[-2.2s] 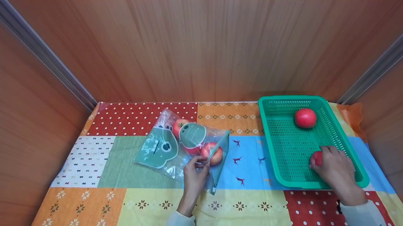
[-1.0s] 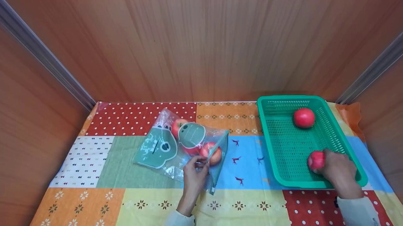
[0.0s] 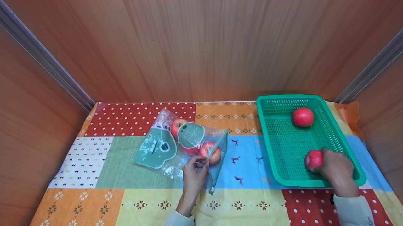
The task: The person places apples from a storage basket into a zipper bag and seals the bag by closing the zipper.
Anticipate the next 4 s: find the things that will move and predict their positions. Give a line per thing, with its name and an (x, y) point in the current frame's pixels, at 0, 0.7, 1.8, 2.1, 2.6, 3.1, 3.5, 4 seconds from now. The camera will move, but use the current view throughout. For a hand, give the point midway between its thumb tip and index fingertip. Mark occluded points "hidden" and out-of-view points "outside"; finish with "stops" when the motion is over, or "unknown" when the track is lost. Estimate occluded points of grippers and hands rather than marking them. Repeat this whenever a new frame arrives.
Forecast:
red apple: (315, 160) (315, 161) (304, 150) (297, 147) (279, 147) (258, 152) (246, 158) (236, 161)
right hand: (315, 164) (314, 163) (303, 152) (295, 149) (278, 148) (257, 156) (244, 161) (235, 164)

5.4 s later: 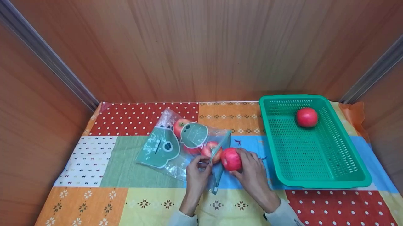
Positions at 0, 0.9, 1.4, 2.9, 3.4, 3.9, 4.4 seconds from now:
red apple: (232, 159) (226, 159) (221, 160) (212, 157) (206, 156) stops
right hand: (230, 161) (223, 160) (217, 161) (211, 158) (209, 159) (217, 160) (232, 163)

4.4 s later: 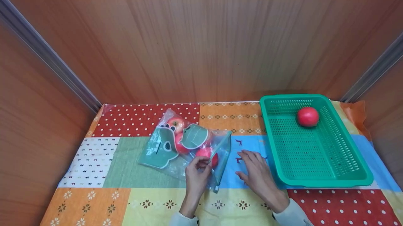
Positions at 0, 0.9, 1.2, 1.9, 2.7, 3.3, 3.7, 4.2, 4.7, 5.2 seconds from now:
right hand: (234, 163) (266, 155) (279, 150) (298, 139) (306, 125) (304, 119) (304, 118) (305, 118) (304, 119) (303, 121)

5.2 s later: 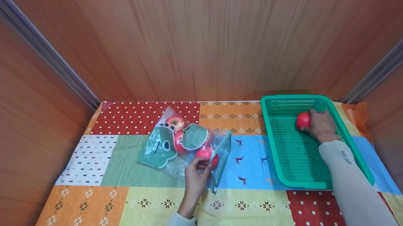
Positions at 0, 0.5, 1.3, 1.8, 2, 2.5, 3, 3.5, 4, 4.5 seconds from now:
red apple: (305, 121) (304, 122) (302, 125) (299, 127) (299, 128) (297, 131) (299, 129) (294, 129) (285, 129) (271, 135)
right hand: (304, 122) (302, 123) (300, 126) (297, 128) (296, 129) (294, 131) (296, 131) (292, 132) (284, 133) (270, 140)

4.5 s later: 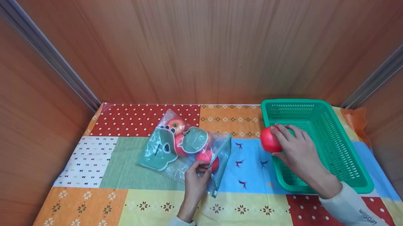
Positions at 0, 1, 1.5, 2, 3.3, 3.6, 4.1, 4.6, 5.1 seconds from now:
red apple: (272, 139) (249, 158) (239, 162) (233, 160) (227, 160) (224, 158) (221, 155) (218, 151) (213, 151)
right hand: (271, 143) (247, 163) (237, 166) (230, 163) (223, 162) (223, 160) (221, 157) (218, 154) (211, 156)

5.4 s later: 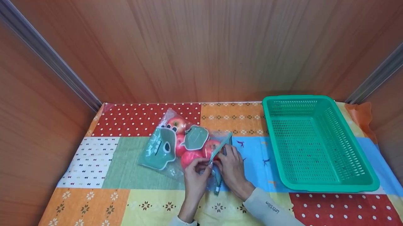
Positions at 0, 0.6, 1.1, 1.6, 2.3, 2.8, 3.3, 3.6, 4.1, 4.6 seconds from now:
left hand: (208, 163) (208, 163) (207, 164) (208, 164) (208, 164) (207, 164) (210, 172) (211, 184) (208, 190) (206, 189)
right hand: (210, 156) (220, 154) (228, 139) (226, 134) (228, 133) (223, 134) (225, 133) (226, 133) stops

